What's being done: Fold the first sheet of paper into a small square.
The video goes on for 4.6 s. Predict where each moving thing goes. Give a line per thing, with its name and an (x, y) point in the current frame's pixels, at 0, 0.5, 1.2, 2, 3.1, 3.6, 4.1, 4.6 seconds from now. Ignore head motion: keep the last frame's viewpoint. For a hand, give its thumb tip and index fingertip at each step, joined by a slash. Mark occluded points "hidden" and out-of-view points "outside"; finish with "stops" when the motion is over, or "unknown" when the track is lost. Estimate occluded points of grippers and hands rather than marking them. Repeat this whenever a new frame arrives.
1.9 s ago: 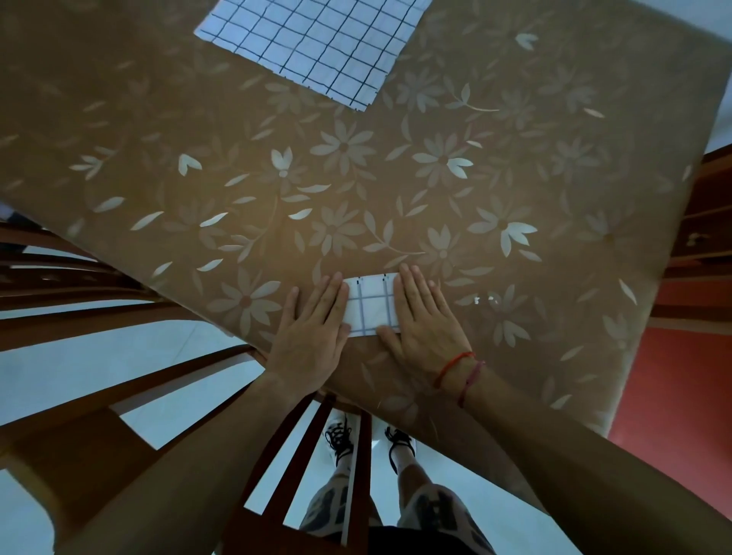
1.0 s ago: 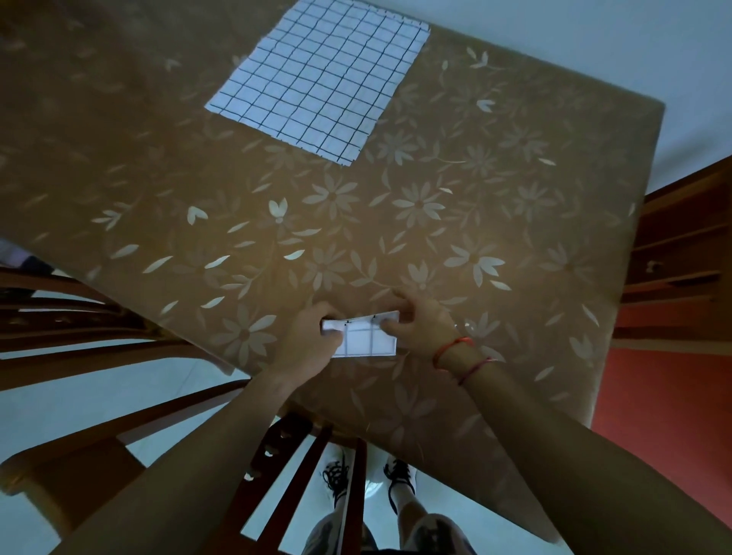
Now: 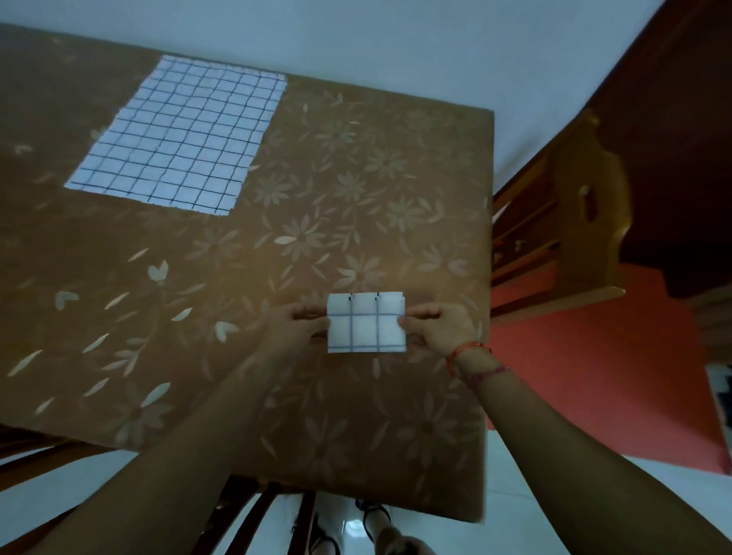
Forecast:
small folded white grid sheet: (366, 322) (401, 287) (385, 271) stops
left hand: (329, 324)/(330, 316) (365, 282)/(361, 278) (355, 265)/(355, 260) (351, 266)/(353, 265) (365, 282)/(361, 259) (356, 279)/(357, 254) (339, 259)/(346, 260) (348, 264)/(354, 265)
right hand: (400, 322)/(404, 318) (433, 290)/(436, 289) (412, 273)/(417, 270) (415, 268)/(415, 266) (393, 286)/(405, 261) (408, 289)/(418, 265) (430, 258)/(419, 263) (424, 263)/(417, 266)

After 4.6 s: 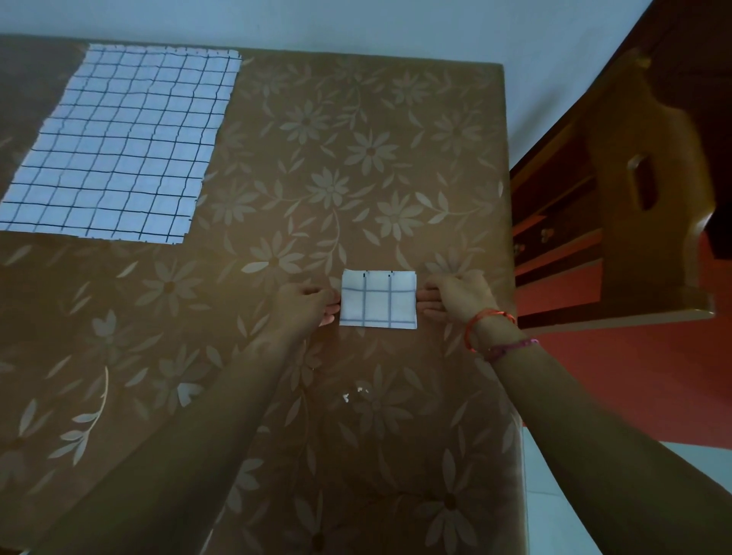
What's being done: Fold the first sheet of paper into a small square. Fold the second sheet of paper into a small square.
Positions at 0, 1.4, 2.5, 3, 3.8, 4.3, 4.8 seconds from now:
left hand: (331, 295)/(340, 295) (308, 295)/(318, 303) outside unknown
right hand: (428, 285)/(419, 292) (417, 279)/(413, 299) outside unknown

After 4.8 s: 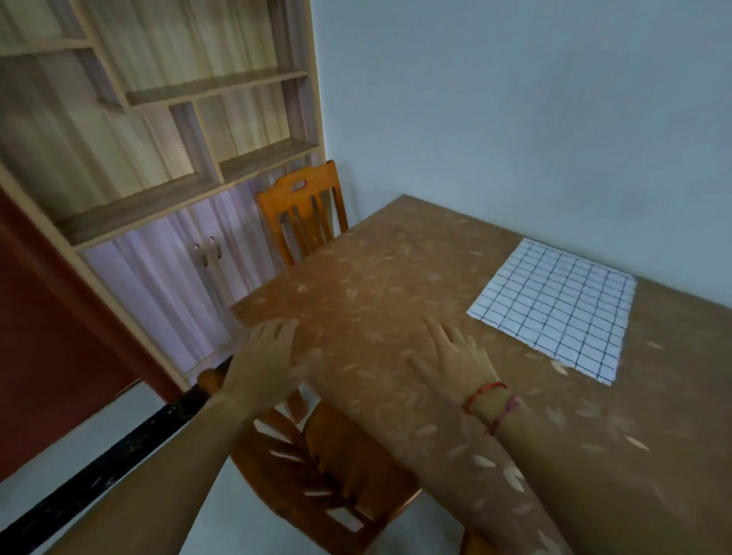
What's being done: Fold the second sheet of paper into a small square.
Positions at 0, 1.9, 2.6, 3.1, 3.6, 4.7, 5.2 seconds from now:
white sheet with black grid: (558, 304) (558, 304) (553, 302) (551, 305) (549, 308) (550, 311) (533, 322)
left hand: (317, 348)/(294, 317) (503, 325)/(500, 304) (507, 329)/(500, 308) unknown
right hand: (406, 353)/(425, 313) (552, 345)/(579, 336) (554, 355)/(573, 353) unknown

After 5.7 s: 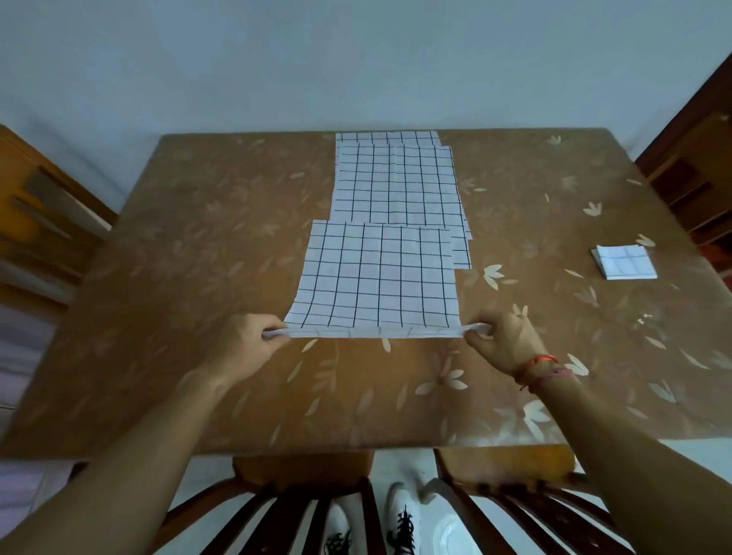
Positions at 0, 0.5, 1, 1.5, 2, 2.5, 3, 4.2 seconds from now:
white sheet with black grid: (379, 283) (366, 341) (366, 345) (368, 333) stops
left hand: (286, 336)/(287, 339) (269, 366)/(255, 377) (274, 326)/(255, 338) (296, 293)/(282, 304) (300, 286)/(285, 296) (330, 331)/(324, 313) (357, 407)/(350, 378) (301, 409)/(290, 378)
right hand: (471, 342)/(473, 341) (483, 369)/(478, 380) (453, 323)/(458, 323) (440, 299)/(447, 307) (435, 294)/(443, 302) (418, 308)/(427, 295) (359, 404)/(365, 383) (445, 360)/(455, 360)

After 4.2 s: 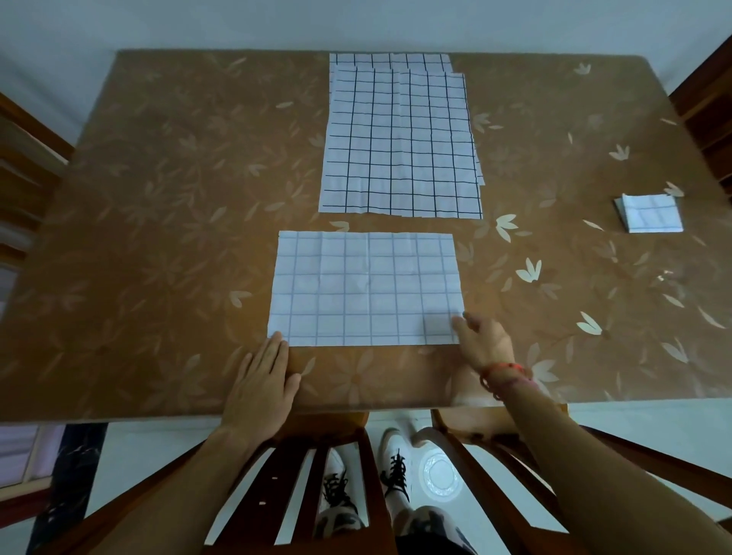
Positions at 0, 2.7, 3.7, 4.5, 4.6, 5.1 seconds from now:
white sheet with black grid: (367, 288) (367, 322) (358, 311) stops
left hand: (296, 371)/(283, 337) (304, 351)/(297, 376) (312, 347)/(318, 333) (346, 390)/(343, 353) stops
right hand: (452, 319)/(462, 318) (418, 346)/(426, 342) (407, 321)/(420, 311) (428, 336)/(429, 338) (421, 325)/(426, 325) (347, 390)/(353, 352)

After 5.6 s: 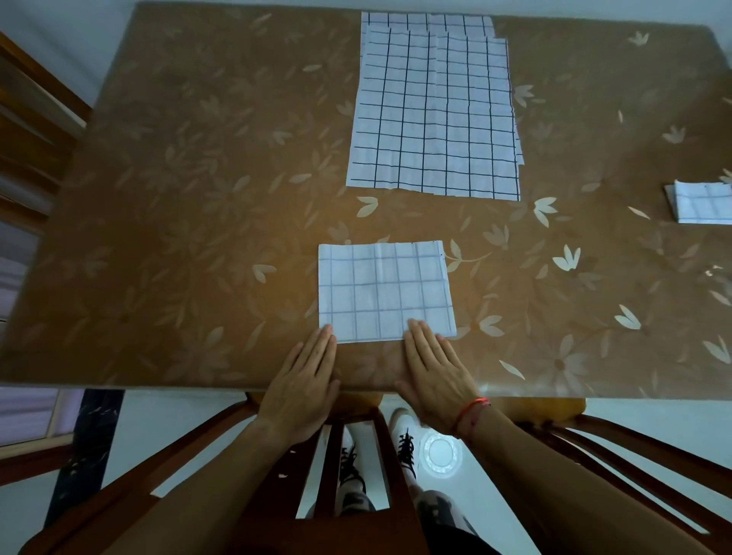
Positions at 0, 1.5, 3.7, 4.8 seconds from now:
white sheet with black grid: (384, 292) (385, 291) (394, 304) (390, 297)
left hand: (334, 374)/(328, 336) (370, 352)/(374, 320) (343, 330)/(339, 342) (346, 329)/(341, 296)
right hand: (398, 376)/(415, 337) (456, 311)/(453, 311) (444, 330)/(446, 325) (430, 286)/(440, 284)

